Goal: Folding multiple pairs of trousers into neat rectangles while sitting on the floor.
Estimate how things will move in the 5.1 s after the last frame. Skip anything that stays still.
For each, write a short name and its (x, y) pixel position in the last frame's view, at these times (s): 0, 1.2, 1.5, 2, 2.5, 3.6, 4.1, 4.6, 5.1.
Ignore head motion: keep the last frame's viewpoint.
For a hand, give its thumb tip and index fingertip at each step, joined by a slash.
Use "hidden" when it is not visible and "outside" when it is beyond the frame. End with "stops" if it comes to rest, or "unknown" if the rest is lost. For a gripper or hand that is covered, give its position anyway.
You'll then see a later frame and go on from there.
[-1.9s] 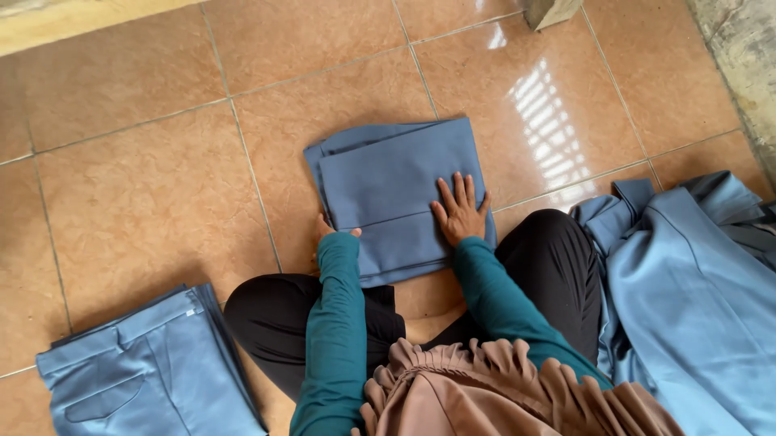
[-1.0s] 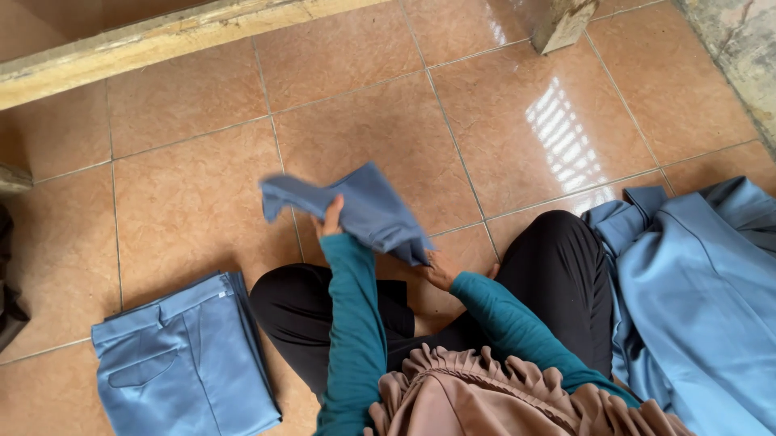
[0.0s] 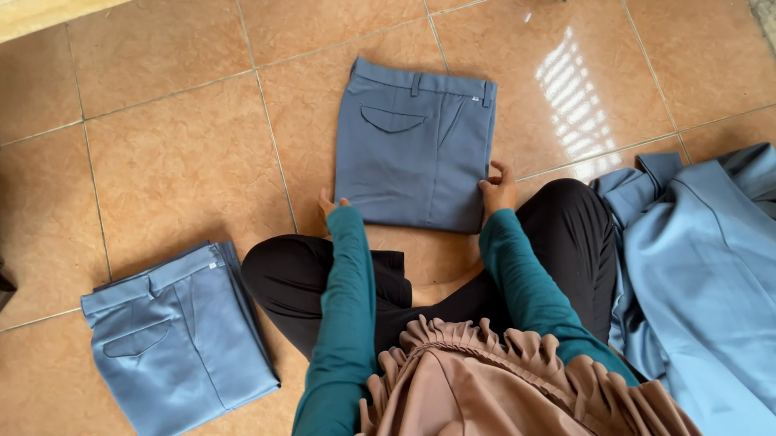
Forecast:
blue trousers: (415, 148) (412, 145) (410, 154) (409, 162) (408, 160) (144, 356) (178, 362) (186, 354) (186, 354)
left hand: (342, 197)/(320, 186) (339, 194)/(334, 198) (336, 186)/(336, 189) (365, 215)/(347, 215) (417, 208)/(400, 223) (175, 428)/outside (225, 417)/outside (198, 333)/(165, 338) (221, 275)/(194, 277)
right hand: (480, 182)/(491, 162) (476, 224)/(482, 219) (473, 169)/(477, 177) (478, 178)/(485, 176) (473, 179)/(483, 175) (154, 252)/(150, 223) (203, 293)/(204, 251) (221, 250)/(220, 229) (234, 256)/(239, 232)

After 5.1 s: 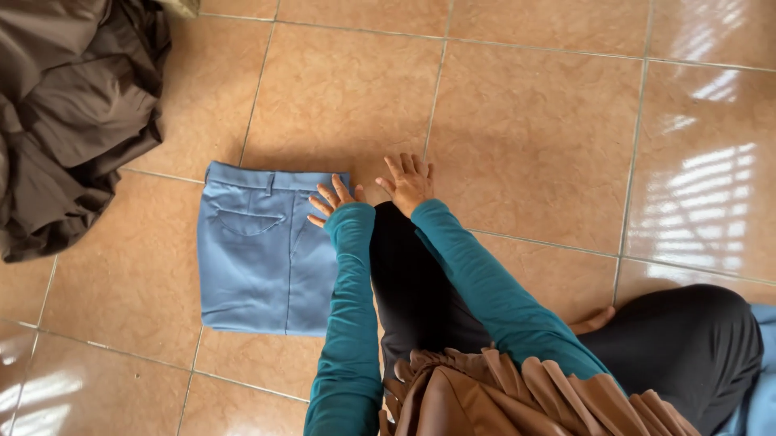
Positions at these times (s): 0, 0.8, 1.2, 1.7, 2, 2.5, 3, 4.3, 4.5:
left hand: (358, 186)/(333, 176) (589, 223)/(581, 196) (742, 386)/(756, 357) outside outside outside (730, 359)/outside (639, 210)/(683, 161) (654, 204)/(668, 186)
right hand: (378, 176)/(388, 156) (616, 229)/(630, 223) outside outside outside outside outside (671, 222)/(676, 220) (659, 223)/(670, 217)

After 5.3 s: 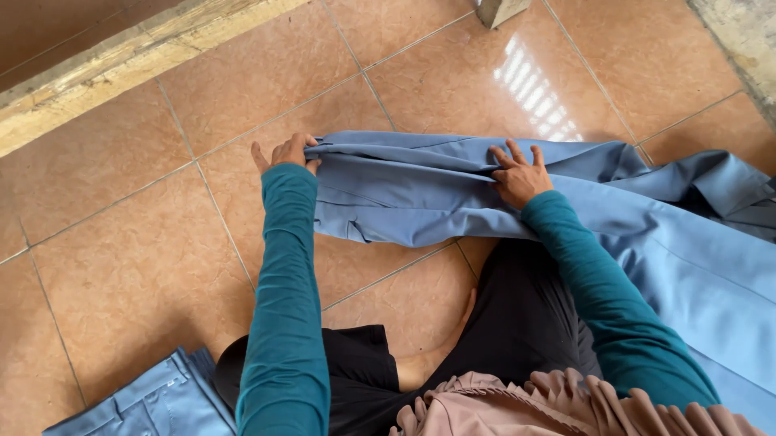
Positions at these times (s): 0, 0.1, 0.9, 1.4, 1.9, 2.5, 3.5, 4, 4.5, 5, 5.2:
blue trousers: (558, 206) (552, 204) (414, 185) (370, 192) (362, 189) (303, 234) (315, 239) (320, 233) (313, 233) (309, 233) (321, 237)
left hand: (317, 161)/(311, 148) (314, 165)/(307, 152) (219, 286)/(227, 278) (325, 248)/(329, 228) (298, 249)/(306, 224) (221, 295)/(196, 284) (348, 277)/(349, 274) (355, 287)/(353, 277) (354, 267)/(346, 247) (355, 252)/(335, 232) (354, 238)/(337, 219)
right hand: (490, 184)/(494, 176) (490, 179)/(493, 175) (394, 233)/(395, 237) (346, 243)/(351, 244) (491, 173)/(484, 172) (431, 259)/(418, 256) (462, 252)/(467, 229) (492, 213)/(504, 184) (472, 218)/(484, 207) (462, 209)/(471, 198) (483, 202)/(492, 192)

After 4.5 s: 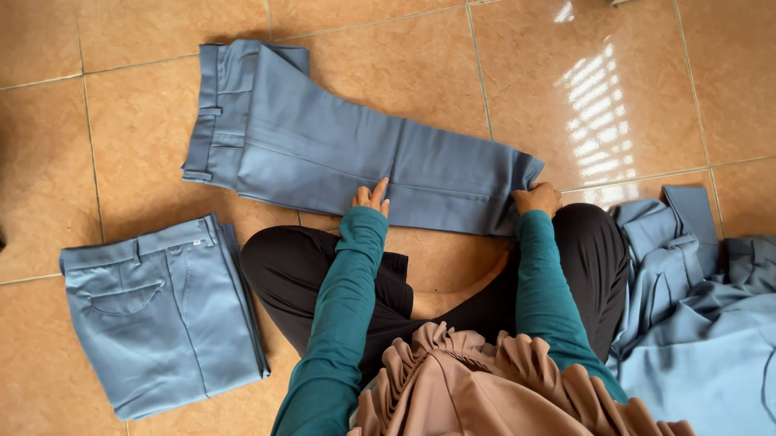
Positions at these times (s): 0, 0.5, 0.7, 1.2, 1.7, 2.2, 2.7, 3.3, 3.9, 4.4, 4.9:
blue trousers: (358, 155) (357, 153) (373, 159) (434, 155) (392, 147) (388, 138) (390, 138) (384, 140) (426, 140) (410, 164) (423, 157)
left hand: (386, 202)/(386, 181) (398, 186)/(387, 160) (402, 172)/(393, 147) (508, 177)/(504, 150) (460, 152)/(470, 148) (423, 154)/(411, 127) (436, 149)/(429, 125) (439, 202)/(406, 171) (470, 216)/(460, 182) (475, 249)/(469, 240) (392, 194)/(381, 181)
right hand: (518, 195)/(533, 190) (515, 182)/(527, 175) (554, 177)/(566, 171) (710, 152)/(721, 137) (522, 106)/(539, 88) (496, 119)/(505, 107) (537, 143)/(561, 126) (542, 180)/(566, 166) (596, 140)/(608, 117) (419, 174)/(438, 150) (438, 196)/(448, 164)

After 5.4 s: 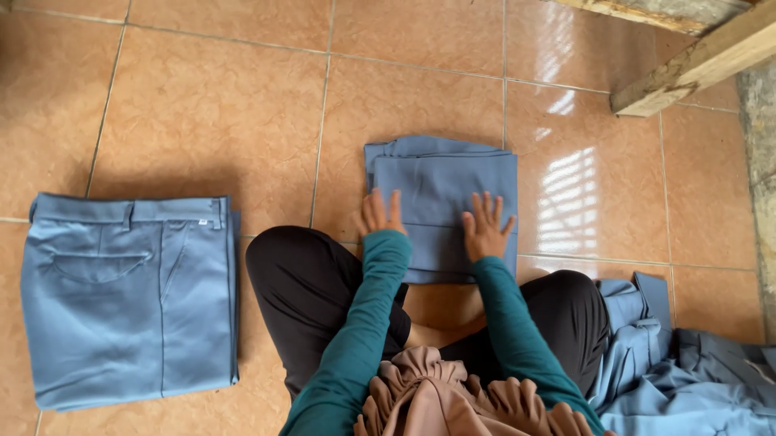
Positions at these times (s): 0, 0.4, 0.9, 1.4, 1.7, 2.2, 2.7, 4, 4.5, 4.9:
blue trousers: (441, 210) (443, 208) (440, 204) (449, 199) (447, 200) (451, 210) (461, 221) (455, 200) stops
left hand: (398, 227)/(394, 191) (410, 202)/(399, 179) (408, 201)/(397, 178) (406, 197)/(395, 175) (401, 200)/(389, 178) (400, 229)/(365, 214) (419, 225)/(376, 220) (370, 231)/(362, 222) (372, 240)/(364, 223) (371, 230)/(361, 215)
right hand: (463, 215)/(472, 195) (477, 209)/(485, 192) (465, 173)/(479, 151) (455, 206)/(473, 184) (487, 224)/(506, 209) (493, 241)/(516, 211) (470, 292)/(493, 241) (508, 248)/(506, 251) (509, 264)/(505, 269) (499, 271)/(498, 271)

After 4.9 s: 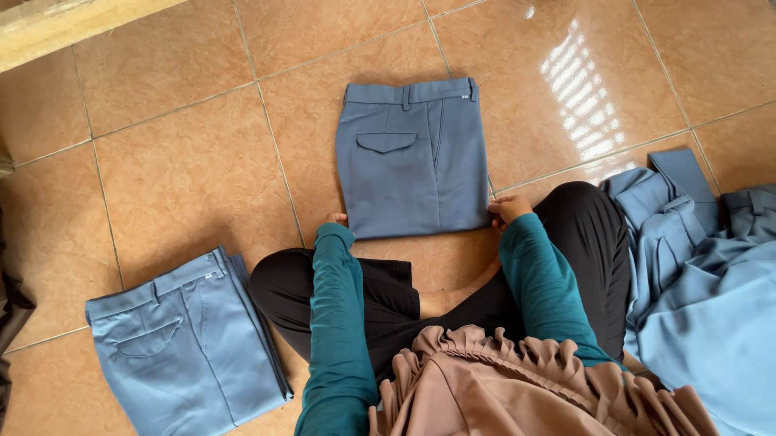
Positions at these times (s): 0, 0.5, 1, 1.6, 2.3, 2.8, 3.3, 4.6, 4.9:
blue trousers: (413, 160) (412, 162) (417, 168) (347, 173) (200, 350) (202, 363) stops
left hand: (358, 218)/(346, 208) (354, 203)/(335, 199) (369, 196)/(350, 203) (273, 194)/(263, 189) (149, 398)/(138, 410) (140, 379)/(94, 394) (219, 316)/(188, 315) (363, 202)/(341, 187) (412, 195)/(391, 178)
right hand: (488, 205)/(490, 205) (489, 177)/(494, 183) (464, 169)/(482, 163) (375, 163)/(376, 155) (230, 358)/(232, 321) (200, 320)/(190, 285) (230, 314)/(205, 294) (368, 207)/(370, 176) (417, 199)/(424, 167)

